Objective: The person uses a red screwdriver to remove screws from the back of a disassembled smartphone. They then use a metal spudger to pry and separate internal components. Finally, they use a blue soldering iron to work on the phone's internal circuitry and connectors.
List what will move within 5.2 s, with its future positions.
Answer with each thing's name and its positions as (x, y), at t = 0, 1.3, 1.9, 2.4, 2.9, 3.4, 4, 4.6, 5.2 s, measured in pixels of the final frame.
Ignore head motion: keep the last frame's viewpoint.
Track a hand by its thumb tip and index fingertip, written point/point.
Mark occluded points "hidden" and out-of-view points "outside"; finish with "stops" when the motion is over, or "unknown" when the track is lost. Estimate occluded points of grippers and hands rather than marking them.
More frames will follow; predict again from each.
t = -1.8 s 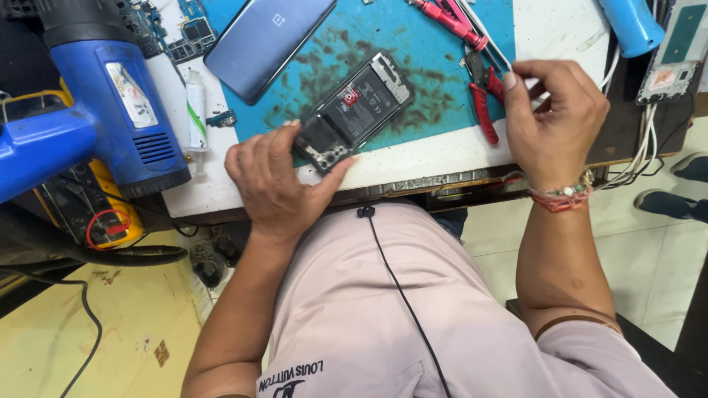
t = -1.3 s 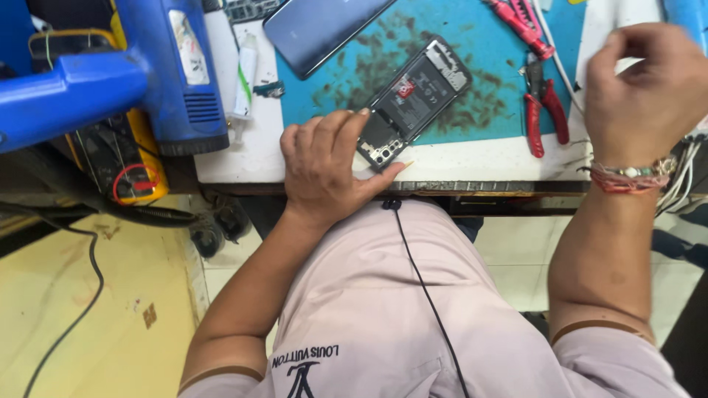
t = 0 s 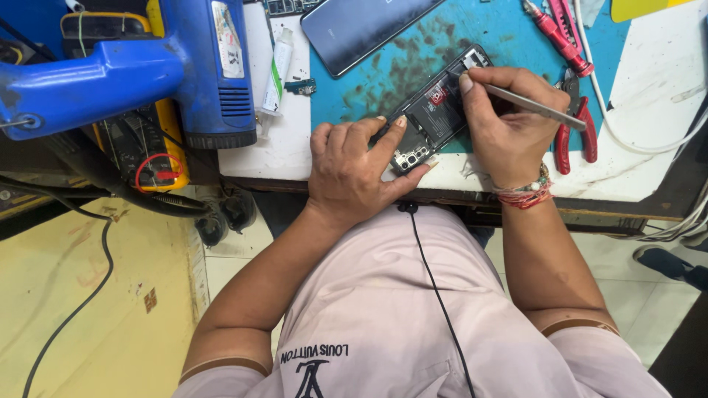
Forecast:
thin metal spudger (tweezers): (524, 102) (476, 134) (469, 129) (469, 135) (524, 101) (448, 153) (454, 164) (486, 126) (487, 135)
left hand: (428, 165)/(399, 119) (426, 164)/(400, 118) (426, 163)/(399, 117) (428, 161)/(401, 115) (428, 160)/(401, 115) (430, 161)/(402, 114) (419, 152)/(381, 102) (428, 165)/(366, 89) (427, 160)/(370, 84)
right hand: (462, 81)/(467, 75) (460, 89)/(461, 87) (457, 93)/(454, 91) (451, 97)/(450, 96) (458, 84)/(459, 81) (434, 107)/(435, 107) (429, 117)/(428, 116) (436, 102)/(436, 101) (444, 105)/(439, 109)

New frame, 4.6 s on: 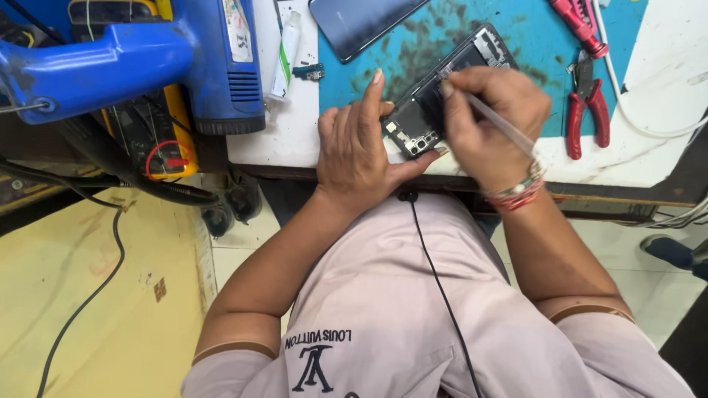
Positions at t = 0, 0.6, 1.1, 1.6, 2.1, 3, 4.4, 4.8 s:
thin metal spudger (tweezers): (491, 116) (493, 126) (509, 109) (539, 92) (470, 135) (523, 99) (474, 136) (549, 120)
right hand: (441, 94)/(441, 93) (450, 96)/(445, 101) (463, 87)/(462, 87) (490, 68)/(491, 64) (447, 95)/(452, 95) (470, 77)/(474, 79) (449, 95)/(453, 95) (521, 84)/(525, 86)

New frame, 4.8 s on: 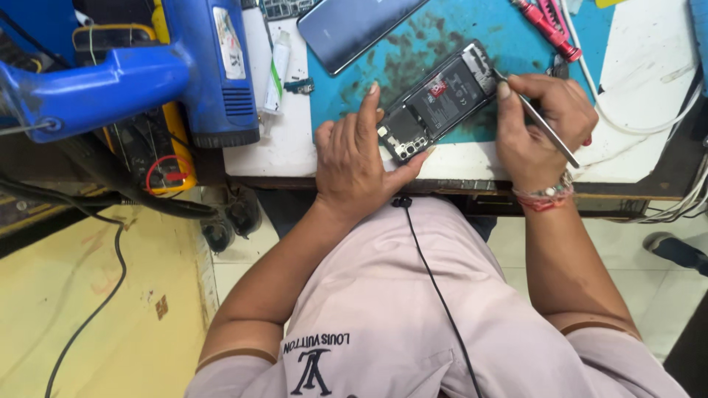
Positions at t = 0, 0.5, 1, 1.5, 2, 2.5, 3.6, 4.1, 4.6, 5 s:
thin metal spudger (tweezers): (537, 118) (537, 125) (534, 146) (454, 189) (434, 203) (492, 165) (480, 165) (438, 116) (426, 132) (442, 146)
left hand: (427, 155)/(370, 85) (426, 154)/(372, 86) (426, 156)/(370, 88) (425, 156)/(372, 87) (423, 159)/(371, 88) (428, 167)/(374, 99) (411, 181)/(405, 170) (404, 154)/(356, 107) (398, 151)/(360, 108) (393, 148)/(360, 107)
right hand: (507, 85)/(511, 87) (511, 94)/(518, 94) (513, 115)/(518, 117) (453, 152)/(455, 144) (423, 181)/(425, 170) (474, 149)/(480, 127) (512, 134)/(430, 164) (391, 111)/(389, 92) (387, 122)/(386, 110) (401, 149)/(393, 140)

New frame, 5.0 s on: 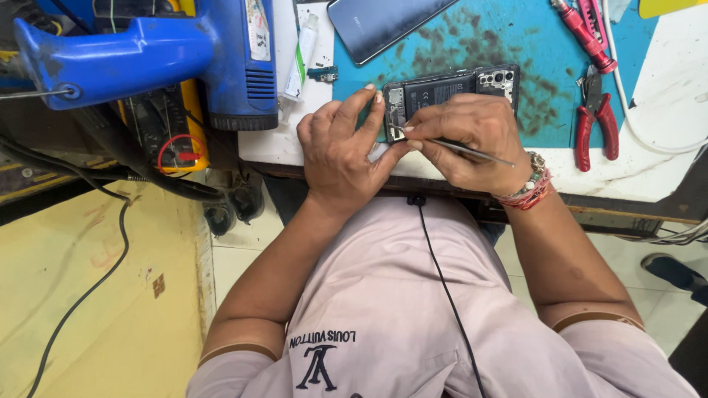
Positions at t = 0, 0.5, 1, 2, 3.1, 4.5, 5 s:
opened smartphone with exposed battery: (450, 104) (454, 104) (454, 103) (452, 103) (453, 109) (442, 93) (441, 93)
thin metal spudger (tweezers): (458, 147) (475, 116) (458, 113) (573, 119) (620, 108) stops
blue soldering-iron-like tool with metal tip: hidden hidden hidden hidden outside (534, 162) (534, 155)
left hand: (408, 145)/(379, 100) (418, 146)/(381, 92) (417, 145)/(396, 104) (416, 142)/(391, 105) (412, 148)/(387, 90) (464, 124)/(502, 74) (459, 125)/(499, 76)
right hand: (418, 147)/(412, 137) (424, 107)/(426, 98) (414, 91)/(417, 82) (542, 88)/(545, 84) (703, 78)/outside (514, 165)/(552, 148) (513, 159)/(549, 146)

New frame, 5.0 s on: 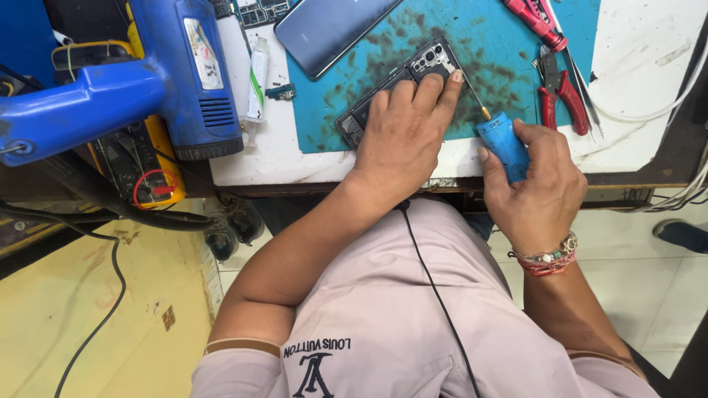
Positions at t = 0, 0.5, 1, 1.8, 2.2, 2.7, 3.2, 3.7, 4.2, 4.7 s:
opened smartphone with exposed battery: (399, 97) (399, 98) (400, 97) (401, 97) (403, 97) (403, 96) (401, 108) (403, 124) (396, 118) (398, 119)
blue soldering-iron-like tool with metal tip: (504, 145) (503, 142) (499, 134) (514, 167) (516, 175) (522, 179) (517, 155) (549, 167) (551, 168) (558, 169)
left hand: (426, 125)/(455, 72) (426, 125)/(456, 73) (427, 124)/(456, 72) (428, 124)/(458, 74) (425, 125)/(459, 75) (425, 125)/(458, 74) (406, 157)/(377, 95) (381, 161)/(399, 109) (430, 164)/(422, 131) (431, 163)/(425, 132)
right hand: (485, 151)/(517, 134) (483, 149)/(515, 129) (480, 143)/(512, 121) (494, 169)/(526, 155) (497, 177)/(528, 163) (502, 181)/(536, 169) (491, 160)/(527, 141) (524, 173)/(553, 145) (533, 172)/(555, 145) (539, 172)/(562, 145)

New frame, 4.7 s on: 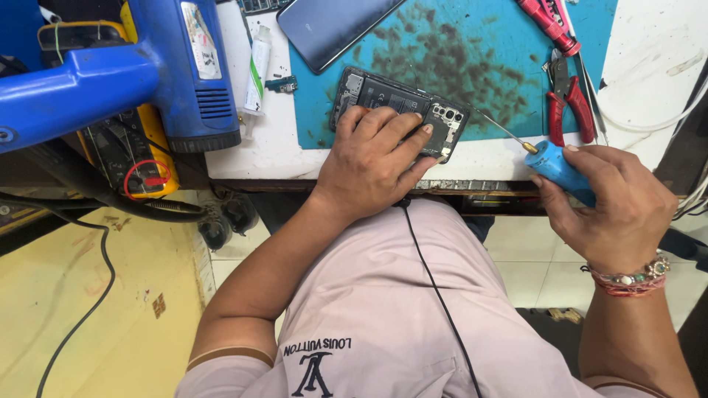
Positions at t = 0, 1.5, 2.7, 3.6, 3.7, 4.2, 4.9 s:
blue soldering-iron-like tool with metal tip: (561, 172) (525, 142) (475, 128) (455, 122) (455, 122) (456, 121) (451, 118)
right hand: (542, 175)/(567, 149) (513, 153)/(524, 124) (467, 141)/(466, 107) (450, 133)/(445, 101) (447, 133)/(443, 101) (455, 131)/(447, 102) (449, 126)/(437, 99)

